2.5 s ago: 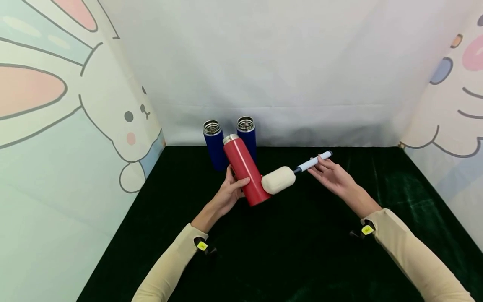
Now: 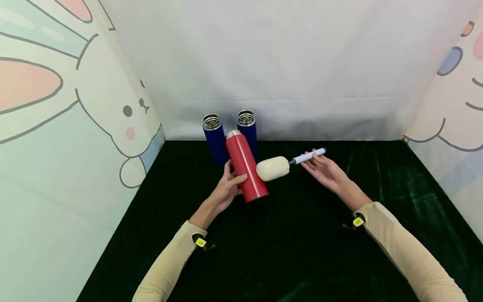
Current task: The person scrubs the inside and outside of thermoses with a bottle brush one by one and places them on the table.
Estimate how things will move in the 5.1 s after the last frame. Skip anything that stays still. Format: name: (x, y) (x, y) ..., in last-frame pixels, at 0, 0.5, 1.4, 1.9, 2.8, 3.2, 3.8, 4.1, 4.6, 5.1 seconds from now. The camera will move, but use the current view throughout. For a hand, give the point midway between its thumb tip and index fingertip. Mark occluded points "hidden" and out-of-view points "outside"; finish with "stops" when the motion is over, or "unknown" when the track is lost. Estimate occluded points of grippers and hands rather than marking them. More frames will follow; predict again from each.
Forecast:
red thermos: (247, 166) (250, 169) (252, 173) (248, 168) (242, 163) (242, 164) (240, 162) (242, 163) (238, 162) (236, 162)
sponge bottle brush with light blue handle: (292, 162) (298, 175) (291, 144) (298, 159) (313, 166) (310, 171) (308, 171) (304, 175) (303, 175) (314, 168)
left hand: (239, 166) (244, 169) (245, 174) (241, 169) (235, 162) (235, 163) (233, 163) (234, 163) (230, 162) (229, 162)
right hand: (317, 152) (317, 156) (318, 140) (327, 145) (347, 147) (342, 149) (339, 151) (336, 152) (336, 154) (347, 154)

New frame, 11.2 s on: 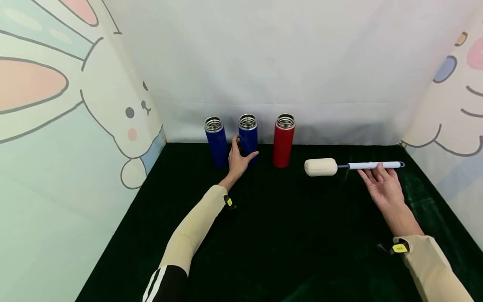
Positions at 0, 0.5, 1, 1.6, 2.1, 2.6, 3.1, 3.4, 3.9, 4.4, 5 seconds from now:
blue thermos: (248, 139) (255, 146) (249, 159) (253, 166) (253, 166) (255, 165) (259, 167) (261, 167) (260, 165) (271, 160) (264, 162)
sponge bottle brush with light blue handle: hidden (347, 163) (336, 156) (326, 143) (322, 142) (317, 141) (308, 143) (301, 146) (298, 145) (295, 145) (298, 142)
left hand: (248, 142) (253, 153) (247, 165) (249, 171) (248, 171) (249, 171) (252, 172) (253, 172) (253, 171) (264, 166) (257, 167)

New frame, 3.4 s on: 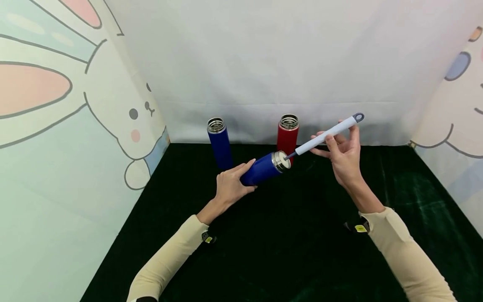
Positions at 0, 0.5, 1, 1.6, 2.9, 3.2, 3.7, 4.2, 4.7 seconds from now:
blue thermos: (263, 169) (263, 166) (273, 161) (267, 163) (266, 165) (266, 166) (264, 168) (265, 167) (260, 166)
sponge bottle brush with light blue handle: (305, 148) (302, 146) (298, 147) (301, 143) (288, 154) (286, 152) (289, 149) (301, 145) (312, 141)
left hand: (256, 174) (256, 172) (267, 167) (260, 169) (258, 171) (261, 171) (257, 173) (256, 173) (253, 172)
right hand: (337, 127) (334, 129) (310, 138) (338, 119) (304, 144) (296, 144) (318, 124) (336, 117) (352, 116)

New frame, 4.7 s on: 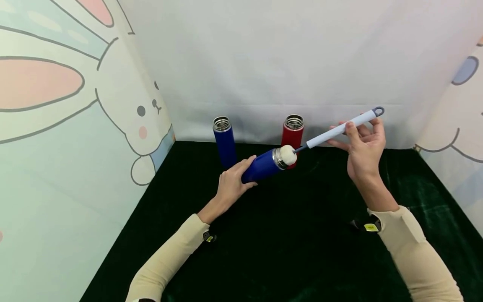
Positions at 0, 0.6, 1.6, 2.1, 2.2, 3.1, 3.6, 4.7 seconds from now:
sponge bottle brush with light blue handle: (317, 141) (310, 142) (299, 145) (298, 147) (297, 147) (293, 152) (291, 154) (311, 142)
right hand: (357, 117) (349, 119) (330, 123) (329, 125) (323, 129) (301, 143) (319, 132) (352, 115)

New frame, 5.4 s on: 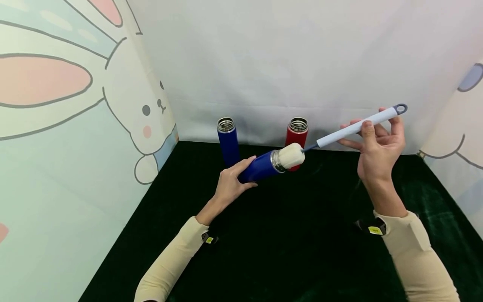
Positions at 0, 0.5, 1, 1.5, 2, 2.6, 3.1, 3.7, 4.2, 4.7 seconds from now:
blue thermos: (261, 167) (250, 165) (256, 160) (259, 161) (259, 166) (262, 165) (256, 159) (258, 157) (258, 155) (257, 162)
sponge bottle brush with light blue handle: (335, 137) (353, 124) (339, 131) (334, 133) (323, 124) (327, 119) (333, 127) (338, 129) (337, 128) (321, 130)
left hand: (257, 172) (244, 172) (251, 167) (252, 167) (253, 169) (254, 169) (251, 166) (253, 164) (255, 164) (258, 165)
right hand: (377, 113) (405, 99) (380, 104) (374, 104) (367, 98) (370, 95) (372, 101) (382, 102) (384, 106) (364, 118)

